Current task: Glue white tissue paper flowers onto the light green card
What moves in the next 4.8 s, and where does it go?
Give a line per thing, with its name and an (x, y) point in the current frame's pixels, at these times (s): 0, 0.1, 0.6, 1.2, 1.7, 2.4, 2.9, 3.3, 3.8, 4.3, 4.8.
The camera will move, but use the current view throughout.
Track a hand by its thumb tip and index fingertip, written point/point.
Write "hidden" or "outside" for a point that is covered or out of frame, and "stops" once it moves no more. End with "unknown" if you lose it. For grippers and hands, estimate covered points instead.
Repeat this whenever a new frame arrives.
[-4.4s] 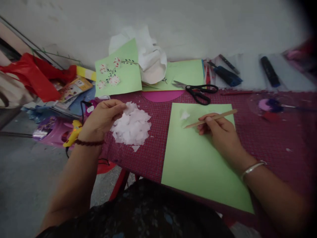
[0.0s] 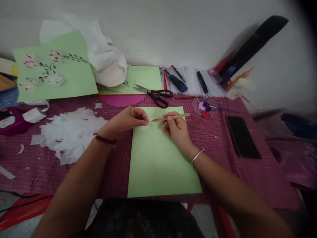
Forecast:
wooden stick: (170, 118) (171, 117) (171, 118) (172, 118) (175, 117) (168, 121) (157, 130) (174, 121) (170, 121) (173, 122) (168, 123)
white tissue square: (145, 126) (146, 126) (139, 121) (143, 121) (150, 124) (148, 120) (148, 120) hidden hidden hidden hidden
small white tissue square: (99, 105) (99, 105) (99, 105) (99, 105) (99, 105) (99, 105) (99, 105) (99, 105) (98, 105) (101, 97) (134, 111)
left hand: (148, 123)/(146, 123) (151, 123)/(149, 123) (141, 121)/(141, 117) (145, 121)/(145, 115) (151, 122)/(153, 116) (149, 114)/(148, 110) (142, 111)/(140, 113) (141, 113)/(142, 114) (96, 106)/(96, 105) (104, 100)/(97, 101) (139, 116)/(140, 107)
right hand: (167, 115)/(164, 117) (168, 115)/(165, 117) (169, 114)/(166, 116) (168, 114)/(166, 117) (172, 112)/(169, 116) (163, 120)/(159, 122) (156, 130)/(151, 130) (169, 117)/(167, 120) (166, 119)/(163, 121) (167, 118)/(169, 121) (160, 120)/(163, 123)

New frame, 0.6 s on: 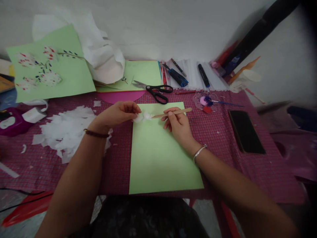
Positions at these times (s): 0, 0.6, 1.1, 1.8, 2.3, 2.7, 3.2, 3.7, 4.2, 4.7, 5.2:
wooden stick: (171, 114) (172, 114) (175, 113) (168, 117) (157, 127) (174, 117) (170, 117) (173, 118) (168, 119) stops
white tissue square: (139, 118) (142, 118) (150, 121) (148, 117) (148, 117) hidden hidden hidden hidden hidden hidden
small white tissue square: (97, 103) (97, 103) (97, 103) (97, 103) (97, 103) (97, 103) (97, 103) (99, 94) (133, 108) (139, 112) (138, 113)
left hand: (141, 117)/(140, 114) (145, 117)/(145, 112) (151, 119)/(153, 112) (148, 110)/(148, 106) (141, 107)/(140, 110) (140, 109)/(141, 111) (95, 104)/(95, 103) (103, 97)/(96, 98) (138, 113)/(139, 103) (141, 113)/(140, 114) (139, 113)/(139, 115)
right hand: (169, 110)/(166, 112) (168, 110)/(166, 113) (172, 108)/(169, 112) (163, 116)/(159, 118) (156, 127)/(151, 127) (169, 113)/(167, 116) (166, 115)/(163, 118) (167, 114)/(169, 117) (160, 116)/(163, 119) (163, 113)/(165, 117) (164, 114)/(166, 117)

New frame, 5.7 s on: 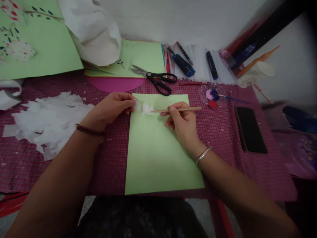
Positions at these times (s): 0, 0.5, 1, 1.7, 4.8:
wooden stick: (175, 110) (174, 109) (177, 110) (169, 116) (173, 117)
small white tissue square: (137, 105) (137, 107) (147, 111) (145, 109) hidden
left hand: (136, 104)/(137, 105) (136, 108)/(134, 105) (146, 113)/(145, 114) (144, 103)/(142, 108) unknown
right hand: (169, 105)/(170, 110) (168, 105)/(170, 110) (171, 105)/(172, 110) (160, 115)/(160, 117) (168, 113)/(169, 117)

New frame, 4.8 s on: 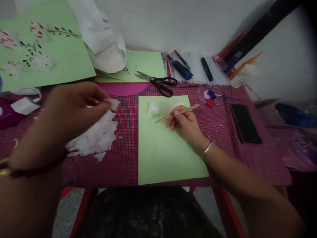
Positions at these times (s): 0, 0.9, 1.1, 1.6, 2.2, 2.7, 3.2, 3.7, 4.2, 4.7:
wooden stick: (177, 114) (176, 108) (176, 107) (180, 107) (178, 108) (179, 106) (177, 108) (179, 106) (179, 110) (177, 111)
white tissue square: hidden (143, 109) (144, 110) (144, 112) (145, 112) (135, 105) (156, 115) (157, 113) (156, 114) (153, 109)
right hand: (173, 110)/(173, 114) (171, 104)/(172, 108) (171, 104)/(172, 108) (175, 104)/(175, 109) (171, 104)/(171, 108) (173, 104)/(173, 108) (173, 103)/(172, 108) (174, 103)/(173, 107) (173, 108)/(172, 112) (171, 110)/(168, 114)

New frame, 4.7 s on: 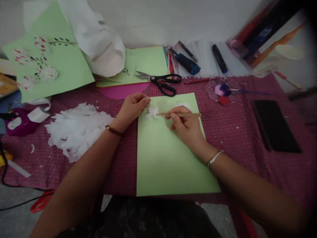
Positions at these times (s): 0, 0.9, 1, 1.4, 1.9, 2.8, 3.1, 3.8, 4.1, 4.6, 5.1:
wooden stick: (179, 115) (178, 114) (179, 114) (185, 114) (177, 115) (180, 113) (181, 113) (174, 114) (177, 112) (181, 111) (186, 112)
left hand: (149, 99)/(149, 105) (150, 102)/(149, 107) (150, 103)/(149, 106) (147, 99)/(148, 105) (142, 119)/(149, 117) (149, 116)/(149, 119) (148, 118)/(149, 118) (148, 114)/(148, 116) (146, 119)/(148, 115) (147, 114)/(147, 117) (141, 117)/(148, 116)
right hand: (170, 114)/(169, 119) (172, 112)/(172, 114) (172, 111)/(172, 113) (177, 111)/(177, 114) (171, 111)/(171, 115) (173, 107)/(171, 112) (173, 107)/(171, 112) (168, 111)/(167, 113) (173, 108)/(172, 112) (175, 108)/(175, 112) (185, 107)/(182, 110)

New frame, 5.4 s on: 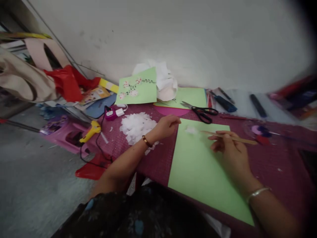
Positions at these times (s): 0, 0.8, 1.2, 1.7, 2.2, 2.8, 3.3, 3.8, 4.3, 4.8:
wooden stick: (229, 138) (213, 138) (221, 139) (216, 136) (218, 141) (215, 134) (214, 132) (219, 132) (216, 134) (207, 136)
white tissue square: hidden (125, 130) (124, 130) (195, 143) (201, 142) (187, 122) (189, 131) (194, 132) (193, 131) (191, 130)
left hand: (171, 125)/(180, 126) (123, 133)/(126, 131) (127, 132)/(124, 131) (192, 146)/(192, 145) (200, 140)/(196, 138) (188, 121)/(185, 120) (186, 132)/(186, 132) (192, 132)/(191, 132) (191, 131)/(191, 131) (190, 125)/(189, 127)
right hand: (223, 134)/(217, 133) (213, 135)/(211, 137) (213, 136)/(209, 137) (201, 149)/(208, 147) (207, 143)/(212, 144) (210, 130)/(208, 133) (210, 128)/(208, 131) (216, 127)/(212, 130) (212, 130)/(209, 132) (208, 137)/(203, 137)

